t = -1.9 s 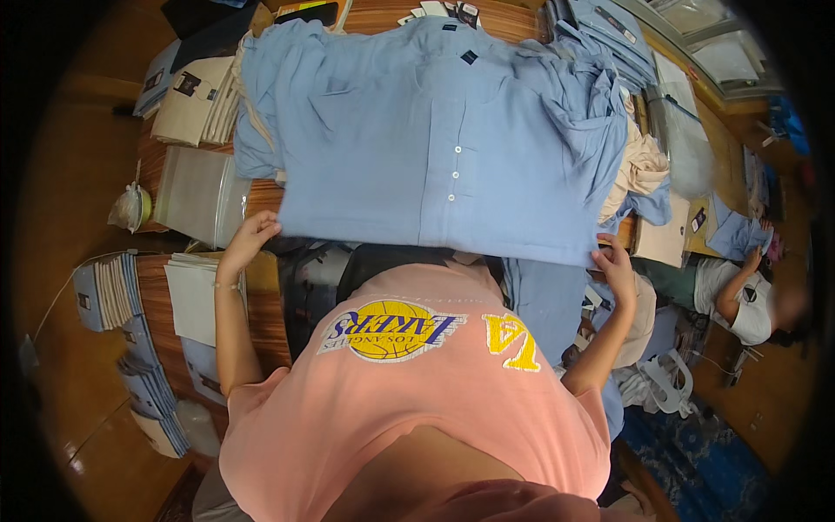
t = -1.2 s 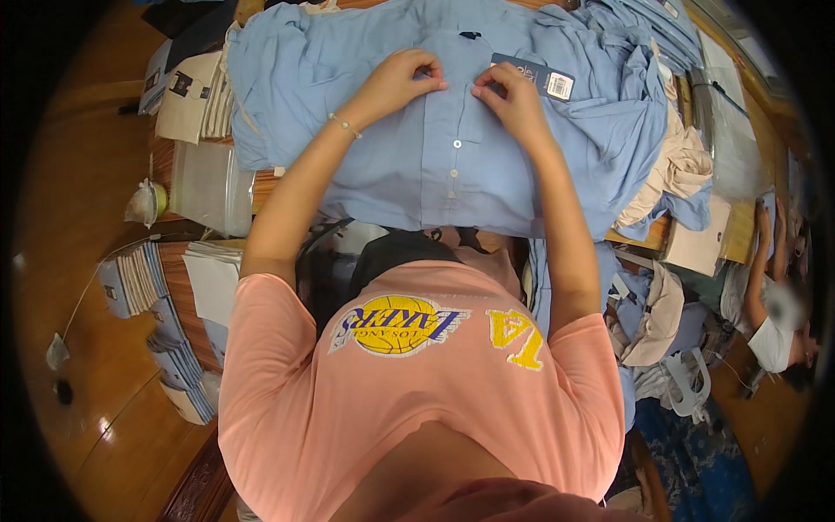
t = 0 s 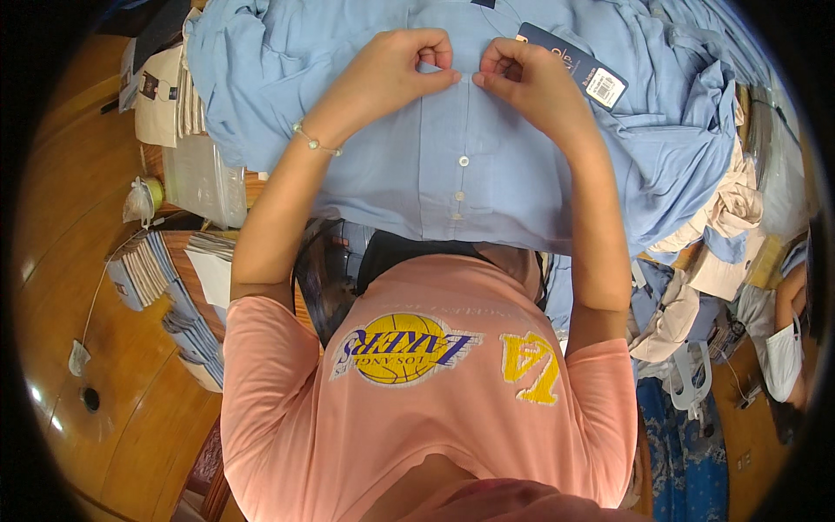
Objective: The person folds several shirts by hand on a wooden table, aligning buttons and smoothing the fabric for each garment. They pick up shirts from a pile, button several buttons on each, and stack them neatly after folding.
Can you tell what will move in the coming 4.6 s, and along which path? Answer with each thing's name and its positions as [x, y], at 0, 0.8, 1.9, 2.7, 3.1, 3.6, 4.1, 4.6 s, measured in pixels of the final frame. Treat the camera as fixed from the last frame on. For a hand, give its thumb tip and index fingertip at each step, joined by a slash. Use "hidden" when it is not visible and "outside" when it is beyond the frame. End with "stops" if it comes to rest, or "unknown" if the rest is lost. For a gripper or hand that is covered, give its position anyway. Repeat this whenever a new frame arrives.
light blue button-up shirt: [463, 117] [464, 118] [460, 115] [444, 131] [442, 123] [450, 143] stops
left hand: [456, 77]/[434, 68] [459, 79]/[435, 59] [462, 79]/[471, 61] unknown
right hand: [480, 79]/[494, 74] [481, 77]/[495, 71] [461, 138]/[486, 134] [688, 25]/[664, 14] [495, 224]/[512, 208] [479, 242]/[491, 239] [472, 249]/[482, 248] [475, 249]/[485, 248]

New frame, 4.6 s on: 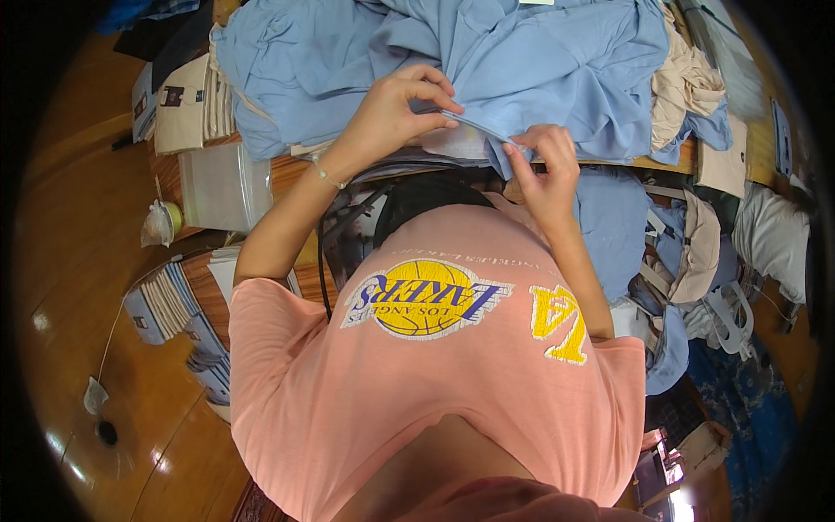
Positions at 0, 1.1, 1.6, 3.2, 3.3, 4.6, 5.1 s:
light blue button-up shirt: [470, 61] [478, 51] [477, 52] [478, 41] [483, 38] [527, 89] [653, 215]
left hand: [451, 126]/[457, 111] [458, 107]/[464, 91] [455, 109]/[463, 94] [435, 62]/[419, 55] [434, 50]/[415, 45] [403, 74]/[389, 73] outside
right hand: [511, 148]/[519, 141] [518, 137]/[530, 129] [525, 137]/[533, 135] [642, 115]/[641, 112] [670, 112]/[663, 104] [685, 262]/[689, 242] [708, 397]/[717, 389]

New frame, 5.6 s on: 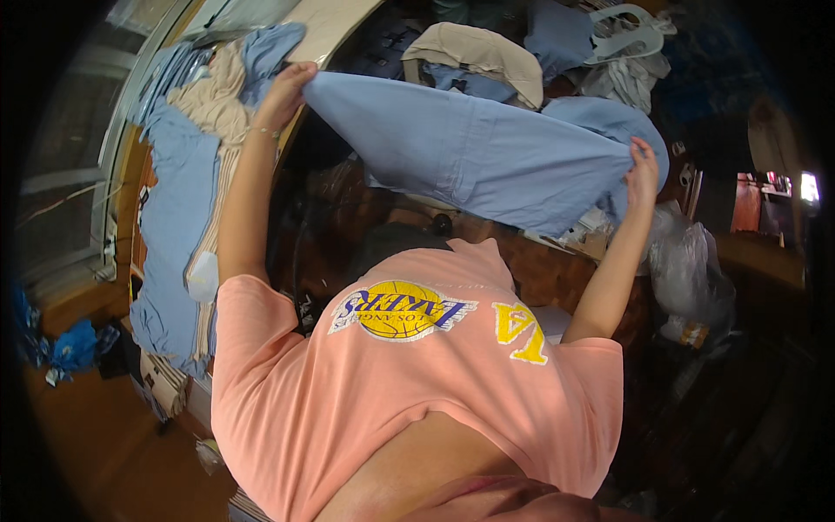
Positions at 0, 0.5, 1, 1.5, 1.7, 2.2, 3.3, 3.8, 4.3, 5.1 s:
light blue button-up shirt: [467, 150] [463, 111] [417, 147] stops
light blue button-up shirt: [176, 222] [176, 222] [176, 222] [176, 222] [176, 222] [181, 238] [213, 231] [198, 249] [194, 252] [205, 255]
left hand: [314, 66]/[318, 64] [333, 108]/[337, 104] [329, 226]/[328, 219] [184, 300]/[185, 291] [198, 308]/[192, 304] [158, 317]/[161, 316] [180, 244]/[177, 239] [153, 256]/[149, 250] [189, 290]/[187, 282] [253, 319]/[246, 313]
right hand: [635, 146]/[635, 140] [585, 172]/[583, 170] [536, 235]/[532, 234] [311, 155]/[308, 153] [222, 196]/[217, 195] [219, 185]/[213, 186] [187, 224]/[192, 217] [185, 239]/[188, 229] [196, 249]/[198, 243] [209, 256]/[211, 250]

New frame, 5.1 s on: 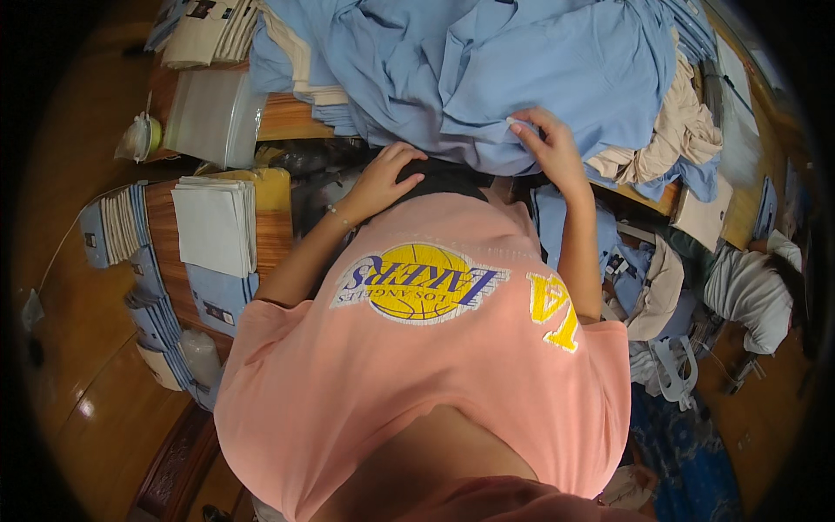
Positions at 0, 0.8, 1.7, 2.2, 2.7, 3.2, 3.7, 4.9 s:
light blue button-up shirt: [476, 72] [485, 72] [488, 68] [513, 59] [514, 39] [534, 41] [504, 63] [502, 73]
left hand: [416, 179]/[419, 162] [349, 290]/[358, 287] [477, 130]/[478, 107] [512, 86]/[506, 82] [532, 88]/[531, 79] outside [484, 124]/[486, 111] [480, 135]/[480, 120]
right hand: [517, 127]/[518, 121] [518, 133]/[519, 125] [527, 127]/[531, 120] [568, 96]/[573, 91] [587, 82]/[591, 74] [648, 56]/[652, 40] [537, 146]/[542, 140] [531, 162]/[539, 154]

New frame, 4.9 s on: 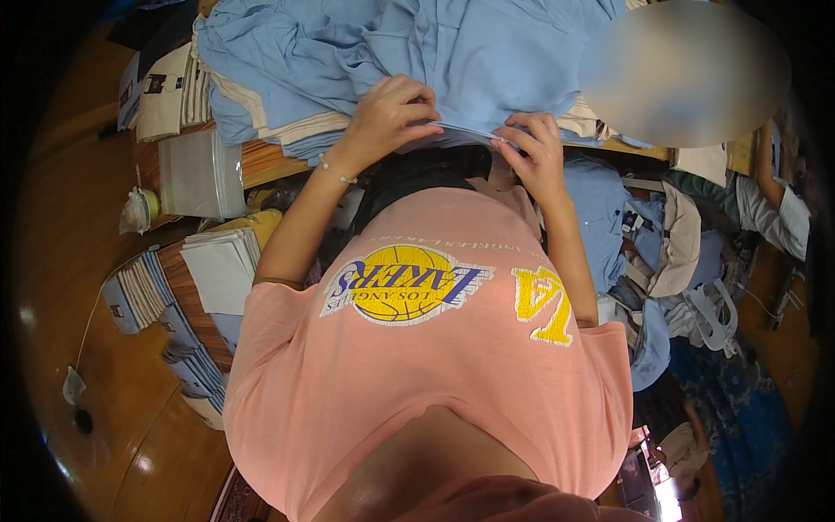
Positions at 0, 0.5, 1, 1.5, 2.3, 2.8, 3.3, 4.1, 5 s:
light blue button-up shirt: [444, 63] [443, 62] [448, 49] [425, 34] [433, 32] outside [403, 14] [440, 58] [443, 63]
left hand: [436, 132]/[431, 118] [435, 128]/[427, 115] [434, 116]/[429, 101] [368, 90]/[352, 100] [355, 122]/[352, 128] [134, 30]/[144, 16] [207, 142]/[211, 130] [355, 66]/[351, 50] [426, 26]/[418, 22]
right hand: [498, 143]/[503, 133] [499, 141]/[503, 133] [501, 141]/[508, 127] [604, 63]/[607, 67] [643, 75]/[641, 79] unknown

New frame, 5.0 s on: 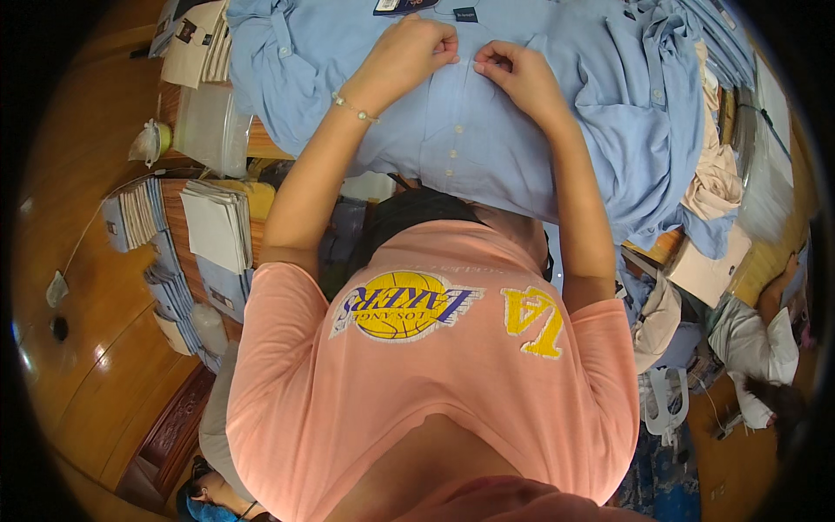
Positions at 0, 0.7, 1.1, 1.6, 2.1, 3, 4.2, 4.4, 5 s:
light blue button-up shirt: [459, 102] [456, 104] [454, 105] [475, 99] [473, 85] [578, 468] [568, 284] stops
left hand: [453, 56]/[447, 49] [453, 61]/[440, 48] [451, 62]/[444, 42] [345, 109]/[327, 101] [328, 156]/[334, 147] [674, 452]/[681, 445] [588, 321]/[595, 308] [565, 295]/[571, 281] [434, 198]/[430, 197]
right hand: [478, 66]/[482, 59] [474, 66]/[480, 60] [473, 68]/[481, 61] [627, 184]/[635, 181] [612, 222]/[623, 224] outside [538, 378]/[539, 372] [547, 351]/[549, 344] [543, 277]/[543, 262]

